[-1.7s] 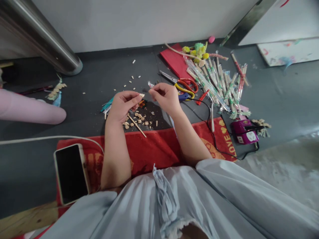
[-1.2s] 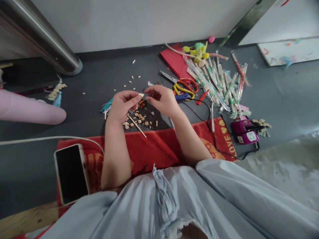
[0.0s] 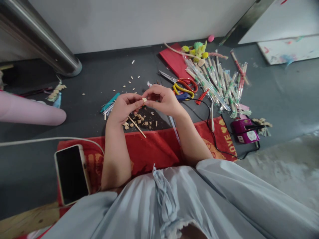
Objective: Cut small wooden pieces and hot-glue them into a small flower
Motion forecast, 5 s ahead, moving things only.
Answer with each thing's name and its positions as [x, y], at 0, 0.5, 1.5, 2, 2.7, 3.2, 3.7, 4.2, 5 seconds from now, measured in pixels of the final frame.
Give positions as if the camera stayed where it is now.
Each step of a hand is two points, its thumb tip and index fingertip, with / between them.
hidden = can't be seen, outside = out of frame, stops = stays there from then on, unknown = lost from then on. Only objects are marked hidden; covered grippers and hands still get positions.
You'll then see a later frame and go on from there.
left hand: [146, 102]/[143, 100] [145, 98]/[143, 100] [145, 98]/[138, 102] [145, 99]/[140, 99] [145, 97]/[143, 97] [145, 100]/[144, 93] [145, 100]/[144, 96] [147, 105]/[146, 103] [144, 100]/[144, 99]
right hand: [142, 103]/[142, 99] [141, 100]/[141, 98] [142, 98]/[144, 100] [142, 97]/[146, 98] [144, 97]/[145, 99] [147, 90]/[147, 94] [144, 93]/[143, 92] [147, 99]/[146, 101] [158, 85]/[157, 89]

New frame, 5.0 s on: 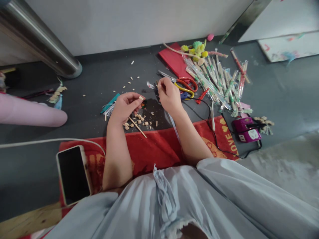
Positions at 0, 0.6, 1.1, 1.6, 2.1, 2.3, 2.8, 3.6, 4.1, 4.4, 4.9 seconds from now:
small wooden flower: [141, 98] [133, 91] [139, 96] [143, 100] [143, 100] [144, 100] [143, 101] [142, 98] [142, 98] [141, 97] [140, 96]
blue hot glue gun: [184, 96] [184, 96] [184, 96] [184, 96] [184, 96] [184, 96] [184, 96] [184, 96] [184, 96] [184, 96] [166, 97]
left hand: [144, 100]/[144, 100] [135, 90]/[136, 93] [142, 95]/[140, 98] [148, 102]/[146, 104] [144, 99]/[141, 102] [145, 99]/[141, 103] [146, 99]/[140, 104] [144, 97]/[140, 102] [144, 99]/[140, 101] [143, 98]/[140, 99] [142, 96]/[139, 98]
right hand: [158, 85]/[157, 89] [149, 94]/[150, 97] [147, 100]/[141, 94] [143, 102]/[141, 100] [142, 102]/[143, 98] [142, 103]/[143, 100] [140, 103]/[142, 102] [140, 101]/[139, 99] [142, 100]/[141, 97] [171, 93]/[165, 89] [176, 99]/[171, 93]

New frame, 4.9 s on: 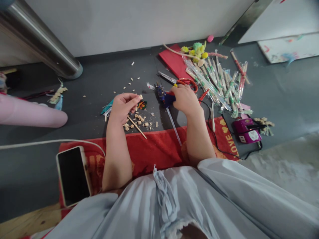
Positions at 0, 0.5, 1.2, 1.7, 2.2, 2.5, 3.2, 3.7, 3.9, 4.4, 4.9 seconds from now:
small wooden flower: [141, 97] [140, 96] [138, 94] [131, 90] stops
blue hot glue gun: [166, 98] [169, 88] [170, 75] [165, 81] [160, 83] [159, 83] [159, 84] [159, 83] [159, 83] [161, 83] [162, 82]
left hand: [142, 97]/[140, 98] [141, 97]/[139, 98] [139, 94]/[136, 97] [133, 90]/[132, 93] [132, 89]/[131, 93] [133, 91]/[129, 96] [134, 91]/[129, 97] [134, 91]/[130, 97] stops
right hand: [177, 100]/[171, 94] [176, 98]/[171, 89] [172, 92]/[167, 88] [166, 92]/[161, 95] [161, 91]/[162, 98] stops

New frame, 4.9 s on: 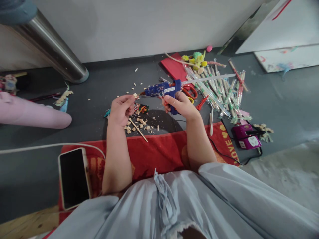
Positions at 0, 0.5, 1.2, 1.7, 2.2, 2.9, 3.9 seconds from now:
blue hot glue gun: [165, 89] [169, 88] [166, 100] [168, 102] stops
right hand: [164, 96]/[165, 104] [167, 95]/[167, 102] [178, 103]/[169, 96] [151, 113]/[149, 114] [140, 115]/[140, 116] [144, 114]/[142, 116] [149, 110]/[146, 110]

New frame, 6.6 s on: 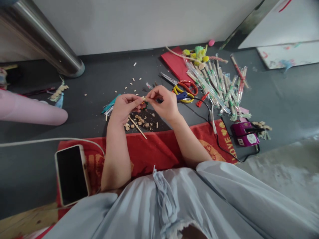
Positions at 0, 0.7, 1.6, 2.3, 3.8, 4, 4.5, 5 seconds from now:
right hand: [148, 98]/[151, 99] [144, 104]/[144, 101] [144, 104]/[143, 103] [143, 104]/[142, 103] [143, 104]/[143, 101] [143, 103]/[144, 103] [143, 105]/[144, 104] [149, 101]/[146, 95]

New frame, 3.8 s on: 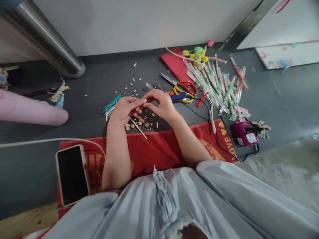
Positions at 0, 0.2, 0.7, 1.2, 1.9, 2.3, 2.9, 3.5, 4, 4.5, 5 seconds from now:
small wooden flower: [145, 101] [146, 101] [145, 102] [143, 100] [141, 97] [141, 97] [140, 97] [136, 93] stops
blue hot glue gun: [176, 97] [176, 97] [176, 97] [176, 97] [176, 97] [166, 98] [170, 91] [173, 79] [168, 83] [163, 86] [163, 87]
left hand: [146, 101]/[144, 104] [147, 102]/[144, 104] [148, 104]/[145, 106] [145, 101]/[143, 103] [142, 98]/[140, 101] [142, 99]/[141, 101] [142, 98]/[141, 101] [137, 95]/[137, 97] [135, 92]/[134, 95] [136, 93]/[135, 96] [137, 94]/[136, 97]
right hand: [143, 104]/[144, 101] [143, 103]/[144, 103] [144, 105]/[145, 104] [149, 101]/[146, 95] [179, 100]/[174, 93] [176, 99]/[170, 93] [179, 99]/[172, 88] [169, 93]/[167, 91] [165, 92]/[162, 99] [162, 95]/[162, 103] [163, 96]/[164, 104]

